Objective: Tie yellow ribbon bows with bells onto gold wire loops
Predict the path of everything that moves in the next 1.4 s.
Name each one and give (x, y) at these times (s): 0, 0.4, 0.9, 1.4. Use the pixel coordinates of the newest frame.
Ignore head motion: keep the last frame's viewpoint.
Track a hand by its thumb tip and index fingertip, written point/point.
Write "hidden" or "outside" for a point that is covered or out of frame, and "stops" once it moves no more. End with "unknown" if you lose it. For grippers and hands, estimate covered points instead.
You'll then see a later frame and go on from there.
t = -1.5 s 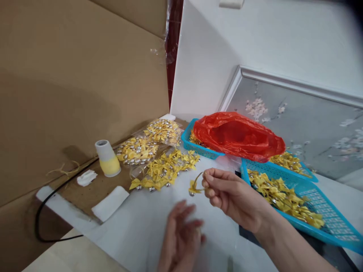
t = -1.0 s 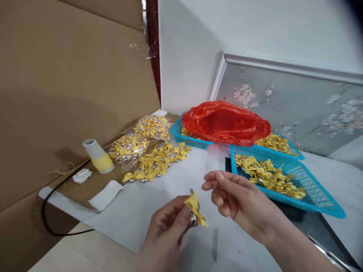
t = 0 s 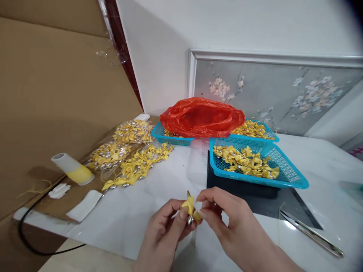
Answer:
yellow ribbon bow with bell and gold loop: (191, 210) (190, 218) (196, 216) (191, 211)
left hand: (193, 208)/(196, 215) (193, 214)/(196, 226) unknown
right hand: (205, 208)/(197, 206) (199, 215)/(200, 218) (203, 202)/(203, 221) (197, 220)/(200, 223)

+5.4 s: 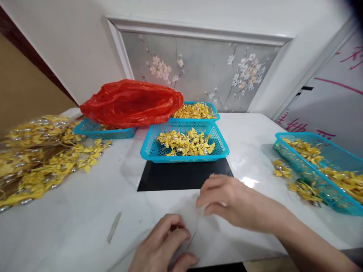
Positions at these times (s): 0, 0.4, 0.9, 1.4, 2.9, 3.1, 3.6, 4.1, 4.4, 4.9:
thin gold thread: (196, 221) (205, 184) (207, 184) (203, 183) (152, 251) (155, 254) (187, 260) (203, 261) (204, 263) (237, 222)
left hand: (183, 244)/(190, 244) (173, 222)/(180, 214) (181, 217)/(188, 203) (176, 212)/(182, 207) outside outside outside (193, 270)/outside (187, 267)/outside outside
right hand: (202, 205)/(197, 212) (203, 218)/(201, 232) (195, 215)/(201, 224) (214, 197)/(206, 200) unknown

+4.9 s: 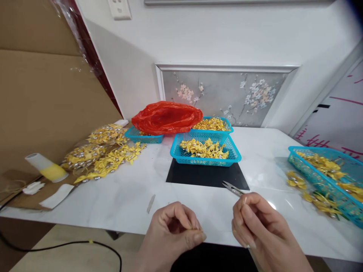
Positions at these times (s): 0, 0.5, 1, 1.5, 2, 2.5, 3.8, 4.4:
yellow ribbon bow with bell and gold loop: hidden hidden hidden hidden hidden (226, 209) (215, 194) (218, 198)
thin gold thread: (245, 201) (272, 193) hidden hidden hidden hidden hidden hidden
metal thread snips: (234, 189) (234, 189) (234, 189) (237, 186) (251, 184) (250, 190) stops
left hand: (206, 232)/(188, 233) (206, 233)/(193, 234) (212, 209)/(211, 205) (216, 141)/(213, 138) (218, 135)/(216, 135) (219, 188)/(215, 198) (214, 189)/(213, 190) (215, 197)/(215, 190)
right hand: (243, 203)/(241, 216) (268, 197)/(262, 203) (264, 187)/(259, 180) (244, 189)/(240, 195) (265, 190)/(254, 182) (244, 209)/(233, 199) (226, 195)/(223, 204) (224, 193)/(224, 209)

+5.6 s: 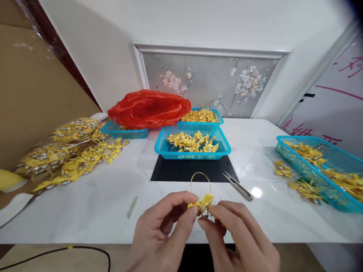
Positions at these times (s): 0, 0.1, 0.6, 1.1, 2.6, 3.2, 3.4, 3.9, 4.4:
yellow ribbon bow with bell and gold loop: (202, 206) (203, 205) (205, 206) (208, 209) (209, 209) (202, 216) (205, 217) (209, 218) (205, 219)
thin gold thread: hidden (222, 220) (206, 257) (214, 248) hidden (215, 232) (221, 230) (222, 201) (221, 205)
left hand: (196, 206)/(200, 203) (197, 206)/(200, 203) (197, 206)/(204, 209) (201, 209)/(210, 217) (198, 212)/(206, 206) (195, 216)/(204, 212) (198, 217)/(210, 218) (210, 225)/(203, 204) unknown
right hand: (208, 212)/(206, 214) (210, 213)/(205, 214) (206, 211)/(206, 227) (212, 214)/(210, 229) (218, 218)/(212, 218) (230, 223)/(218, 228) (228, 217)/(222, 206) (219, 212)/(218, 226) (228, 209)/(216, 205)

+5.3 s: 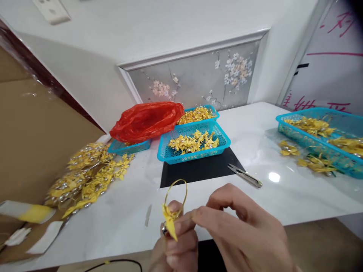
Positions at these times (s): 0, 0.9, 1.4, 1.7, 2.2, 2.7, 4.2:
yellow ribbon bow with bell and gold loop: (170, 221) (171, 222) (195, 219) (199, 216) (203, 216) (206, 217) (207, 215)
right hand: (205, 213)/(195, 221) (191, 216)/(184, 227) (211, 214)/(203, 227) (211, 216)/(206, 226) (214, 215)/(211, 229) (214, 218)/(209, 225) (217, 218)/(204, 220)

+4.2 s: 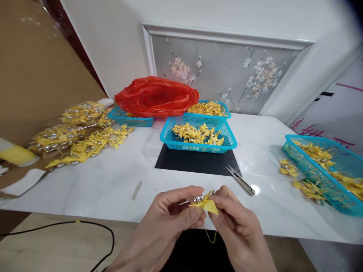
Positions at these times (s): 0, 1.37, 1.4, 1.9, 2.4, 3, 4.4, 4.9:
left hand: (207, 206)/(204, 192) (202, 209)/(211, 196) (200, 207)/(210, 195) (194, 204)/(199, 188) (197, 204)/(198, 198) (187, 204)/(200, 207) (185, 209)/(194, 195) (184, 201)/(191, 187)
right hand: (211, 209)/(199, 207) (218, 205)/(210, 199) (220, 205)/(212, 197) (208, 223)/(202, 240) (213, 214)/(205, 218) (213, 213)/(204, 216) (209, 215)/(197, 213) unknown

